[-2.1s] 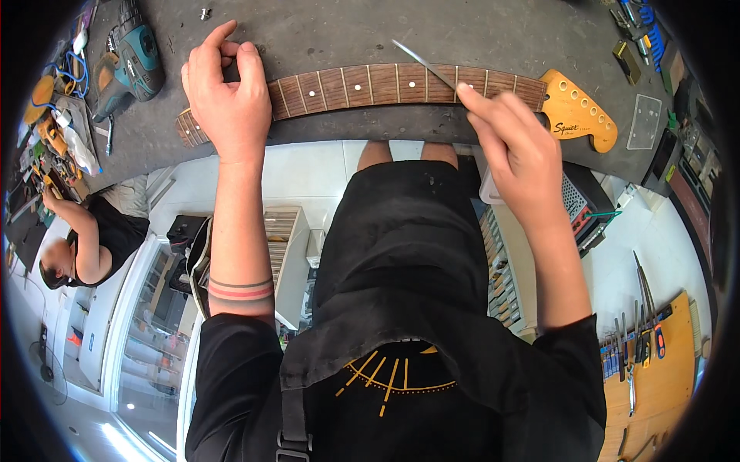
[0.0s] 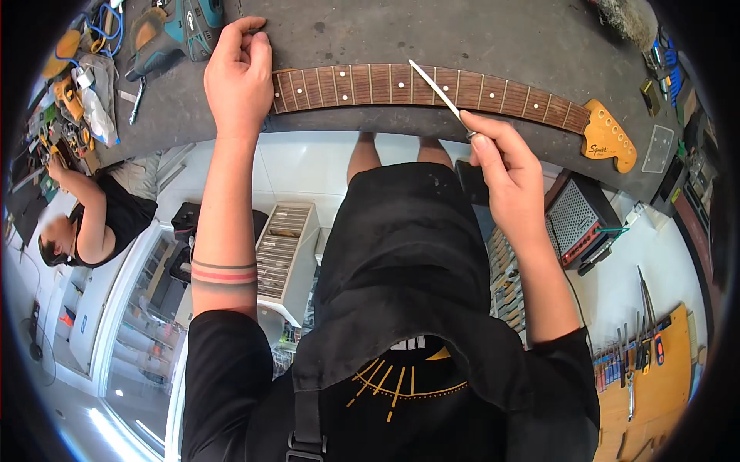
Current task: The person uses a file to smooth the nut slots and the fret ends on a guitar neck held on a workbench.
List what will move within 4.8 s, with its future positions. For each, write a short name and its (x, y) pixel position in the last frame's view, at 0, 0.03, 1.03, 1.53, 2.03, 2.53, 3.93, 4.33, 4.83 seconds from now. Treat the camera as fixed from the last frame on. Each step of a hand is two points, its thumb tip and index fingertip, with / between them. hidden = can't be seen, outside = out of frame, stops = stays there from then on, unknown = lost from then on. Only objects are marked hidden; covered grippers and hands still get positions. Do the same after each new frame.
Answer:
Squier guitar neck with rosewood fretboard: (474, 91) (473, 90) (463, 84) (464, 83) (459, 81) (448, 83) (376, 82) (370, 82) (366, 82)
small file with wooden handle: (451, 106) (449, 105) (414, 82) (395, 79) (373, 68) (349, 68) (346, 88) (343, 98) (320, 102)
left hand: (263, 33)/(263, 20) (263, 33)/(263, 21) (277, 29)/(272, 15) (279, 30)/(274, 15) (275, 28)/(267, 16) (268, 29)/(264, 11) (223, 32)/outside stops
right hand: (467, 133)/(458, 106) (468, 133)/(459, 106) (436, 120)/(426, 94) (415, 113)/(405, 89) (396, 104)/(383, 78) (376, 99)/(364, 77) (367, 115)/(356, 92) (357, 125)/(351, 103) (338, 127)/(328, 105)

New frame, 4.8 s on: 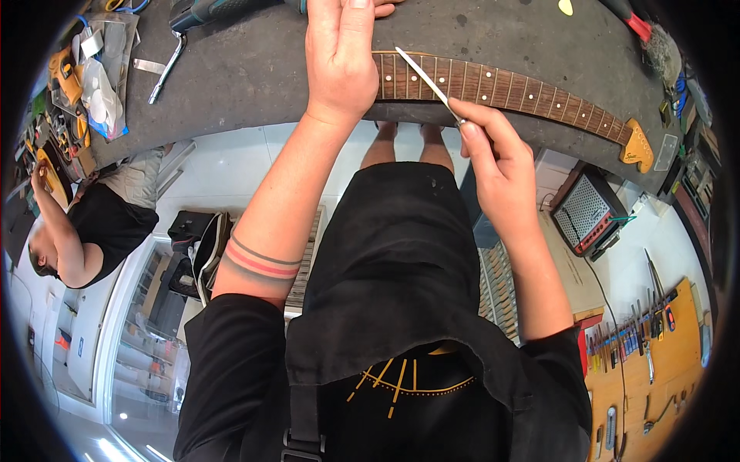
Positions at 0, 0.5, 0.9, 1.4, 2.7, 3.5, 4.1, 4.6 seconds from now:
Squier guitar neck with rosewood fretboard: (517, 91) (513, 90) (507, 90) (503, 90) (503, 89) (506, 89) (538, 90) (542, 92)
small file with wooden handle: (442, 97) (430, 76) (434, 97) (426, 92) (384, 68) (352, 64) (527, 176) (611, 117)
left hand: outside outside outside (322, 7)/outside (363, 77)/(351, 72) (357, 73)/(351, 73) (370, 87)/(365, 39) (346, 89)/(341, 46)
right hand: (461, 125)/(450, 102) (457, 108)/(446, 82) (454, 127)/(441, 102) (448, 124)/(437, 100) (417, 102)/(403, 78) (395, 99)/(378, 71) (520, 189)/(530, 163) (599, 124)/(604, 108)

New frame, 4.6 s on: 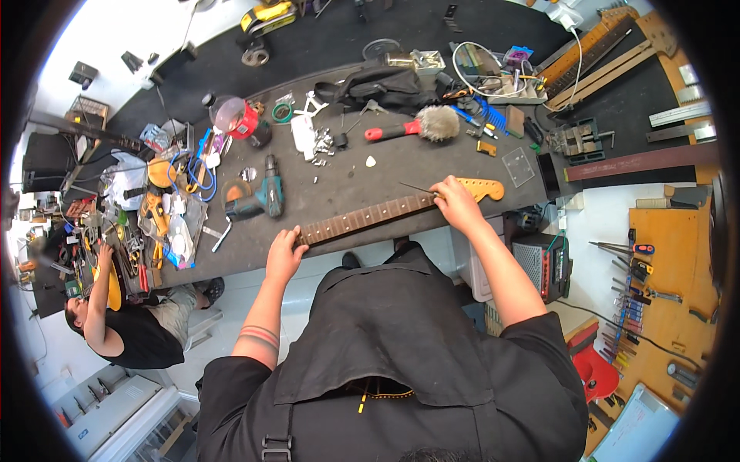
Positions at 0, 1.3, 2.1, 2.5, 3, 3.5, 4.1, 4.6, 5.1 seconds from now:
Squier guitar neck with rosewood fretboard: (391, 209) (396, 211) (387, 215) (388, 212) (379, 218) (398, 211) (403, 207) (409, 204) (409, 201)
small file with wooden handle: (428, 191) (428, 160) stops
left hand: (304, 248)/(297, 228) (287, 238)/(285, 240) (283, 235)/(286, 239) (285, 232)/(286, 238) (285, 236)/(286, 242) (290, 235)/(285, 238) (382, 225)/(378, 203) (391, 220)/(391, 201) (367, 224)/(369, 202)
right hand: (435, 200)/(432, 189) (470, 206)/(473, 199) (455, 186)/(435, 182) (514, 240)/(512, 264) (459, 198)/(445, 197) (445, 206)/(438, 184) (431, 208)/(426, 190) (433, 206)/(431, 188) (467, 206)/(469, 180)

